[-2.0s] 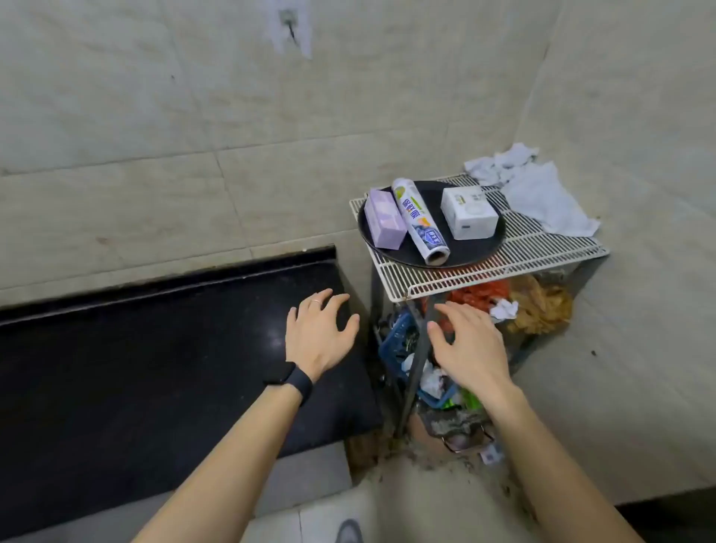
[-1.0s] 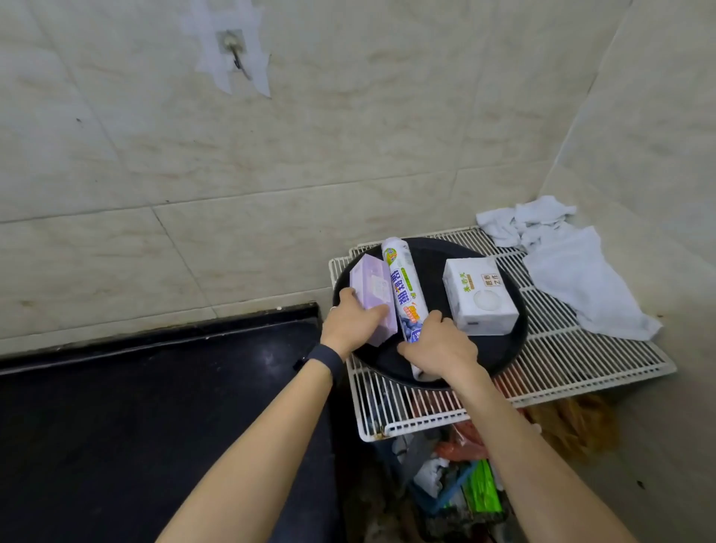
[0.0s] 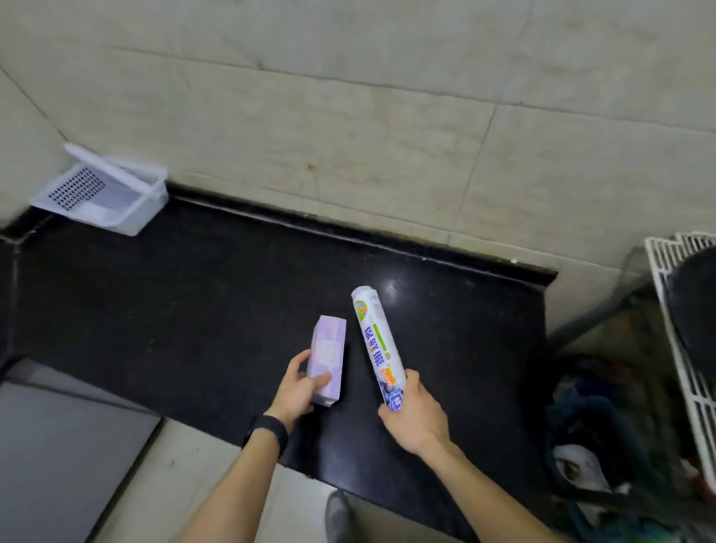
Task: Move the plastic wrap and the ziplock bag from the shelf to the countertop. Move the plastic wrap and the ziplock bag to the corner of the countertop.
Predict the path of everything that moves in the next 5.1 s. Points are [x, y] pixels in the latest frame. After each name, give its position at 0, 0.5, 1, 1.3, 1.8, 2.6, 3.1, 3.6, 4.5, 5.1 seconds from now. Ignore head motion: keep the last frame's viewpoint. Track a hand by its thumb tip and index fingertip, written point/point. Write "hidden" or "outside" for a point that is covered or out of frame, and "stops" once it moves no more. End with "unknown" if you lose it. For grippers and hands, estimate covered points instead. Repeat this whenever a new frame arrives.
purple ziplock bag box: [328, 358] [329, 340] [330, 339] [331, 318] [331, 336] [331, 336] [331, 336] [331, 336] [331, 336] [305, 345]
printed plastic wrap packaging: [379, 347] [354, 337] [354, 342] [360, 345] [360, 345] [360, 345] [360, 345] [360, 345] [360, 345] [352, 349]
white tissue box: outside outside outside outside outside outside outside [429, 364] [421, 360] [423, 366]
left hand: [331, 376]/[316, 354] [329, 354]/[322, 345] [332, 354]/[322, 350] [350, 351]/[341, 324] [685, 350]/[672, 308] outside [628, 350]/[620, 314] [361, 381]/[345, 359] [335, 375]/[325, 346] [314, 377]/[290, 355]
right hand: [383, 405]/[401, 384] [342, 391]/[371, 366] [337, 388]/[368, 371] [391, 389]/[410, 364] outside outside outside [425, 392]/[460, 350] [387, 368]/[404, 346] [341, 361]/[364, 351]

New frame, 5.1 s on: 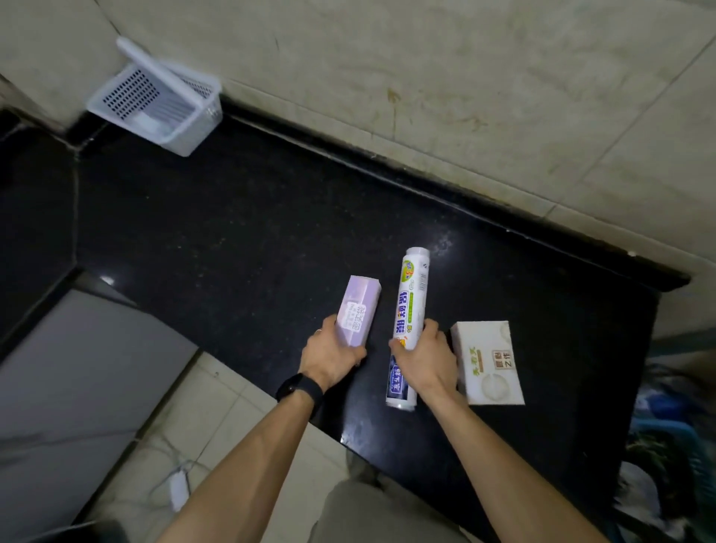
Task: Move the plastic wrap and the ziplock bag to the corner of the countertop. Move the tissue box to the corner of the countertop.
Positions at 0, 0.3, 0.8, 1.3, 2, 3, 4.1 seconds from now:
purple ziplock bag box: [357, 312] [333, 323] [218, 341] [0, 310] [20, 204] [53, 153] [54, 164]
printed plastic wrap packaging: [408, 327] [407, 326] [327, 332] [121, 296] [96, 207] [84, 166] [85, 171]
left hand: [363, 352]/[339, 321] [344, 363]/[317, 333] [231, 371]/[208, 352] [9, 340]/outside [24, 218]/[15, 215] [58, 164]/[56, 164] [153, 213]/[169, 188]
right hand: [394, 339]/[421, 332] [389, 346]/[421, 332] [313, 363]/[335, 336] [109, 332]/[131, 294] [83, 226]/[108, 211] [73, 183]/[97, 167] [159, 231]/[183, 214]

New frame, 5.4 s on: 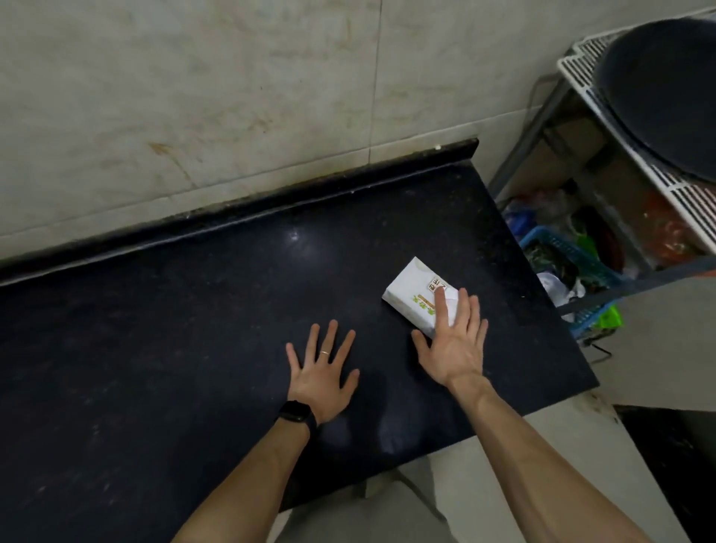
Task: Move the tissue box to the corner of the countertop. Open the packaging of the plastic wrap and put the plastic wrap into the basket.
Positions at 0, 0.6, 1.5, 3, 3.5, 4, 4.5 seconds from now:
white tissue box: [423, 296] [296, 407] outside outside outside stops
left hand: [356, 367]/[347, 329] [233, 477]/[216, 448] outside outside outside outside outside
right hand: [417, 331]/[443, 289] [314, 421]/[317, 370] outside outside outside outside outside

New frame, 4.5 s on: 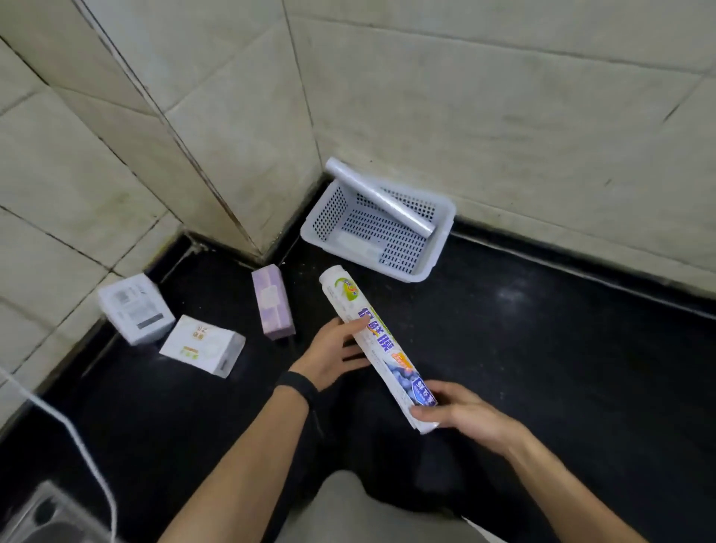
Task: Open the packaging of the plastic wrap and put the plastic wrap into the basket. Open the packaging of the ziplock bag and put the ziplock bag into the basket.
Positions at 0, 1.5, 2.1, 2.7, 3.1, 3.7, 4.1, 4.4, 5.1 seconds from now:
printed plastic wrap packaging: [379, 347] [443, 384] [444, 362] [454, 371] stops
thick plastic wrap roll: hidden [343, 342] [337, 343] [371, 356] [351, 268] [357, 191] [365, 201] [363, 199] [372, 208]
left hand: [371, 321]/[367, 322] [269, 294]/[271, 298] [259, 304]/[265, 312] [310, 293]/[306, 299] [322, 221]/[326, 222] [332, 233]/[312, 211] [331, 237]/[309, 212] [332, 237]/[311, 212] [293, 303]/[252, 282]
right hand: [412, 417]/[409, 399] [452, 420]/[470, 406] [457, 399]/[472, 376] [416, 370]/[426, 341] [373, 309]/[382, 274] [366, 216]/[376, 194] [367, 220]/[375, 195] [367, 220]/[376, 191] [364, 285]/[371, 252]

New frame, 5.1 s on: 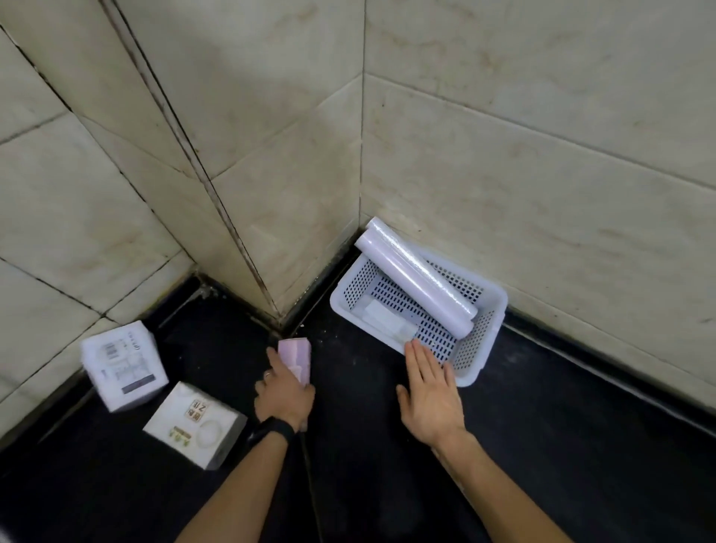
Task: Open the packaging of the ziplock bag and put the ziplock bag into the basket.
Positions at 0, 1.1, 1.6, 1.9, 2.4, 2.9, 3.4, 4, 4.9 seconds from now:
purple ziplock bag box: [295, 365] [435, 539] outside outside [453, 539] [444, 527] [464, 521] stops
short roll of clear ziplock bags: hidden hidden hidden hidden hidden hidden [481, 531] [486, 532] [494, 536]
left hand: [312, 387]/[267, 353] outside/[465, 507] outside/[471, 535] outside/[465, 540] outside/[473, 529] outside/[477, 509] outside/[472, 497] outside/[483, 490] outside/[488, 495]
right hand: [401, 383]/[412, 342] outside outside outside outside/[492, 537] outside/[489, 523] outside/[501, 524] outside/[538, 500] outside/[536, 514]

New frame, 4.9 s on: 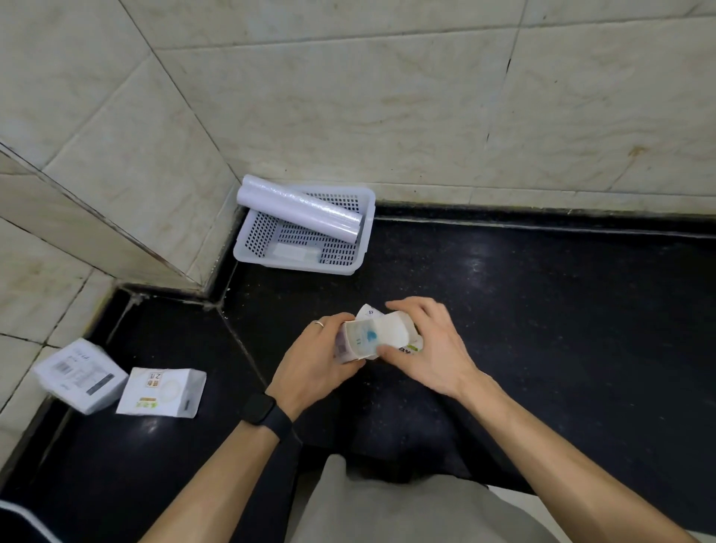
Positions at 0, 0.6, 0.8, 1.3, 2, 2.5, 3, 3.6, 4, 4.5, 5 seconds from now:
purple ziplock bag box: [356, 340] [332, 316] [329, 316] [321, 322] [301, 330] [306, 366] [317, 380] stops
short roll of clear ziplock bags: [364, 336] [375, 314] [370, 315] [367, 318] [352, 320] [366, 282] [328, 280] [310, 227] [315, 255] stops
left hand: [363, 359]/[355, 315] [360, 343]/[355, 298] [357, 349]/[351, 302] [347, 347]/[339, 302] [325, 349]/[315, 307] [325, 369]/[327, 336] [292, 275]/[293, 274] [268, 232]/[268, 230] [267, 250]/[255, 238] [271, 252]/[253, 238] [274, 254]/[257, 243]
right hand: [379, 351]/[386, 309] [366, 322]/[376, 319] [361, 325]/[370, 327] [385, 329]/[393, 331] [377, 315]/[377, 306] [391, 287]/[390, 285] [350, 281]/[351, 279] [322, 227]/[322, 220] [322, 254]/[329, 255] [313, 229]/[322, 213] [330, 228]/[323, 211]

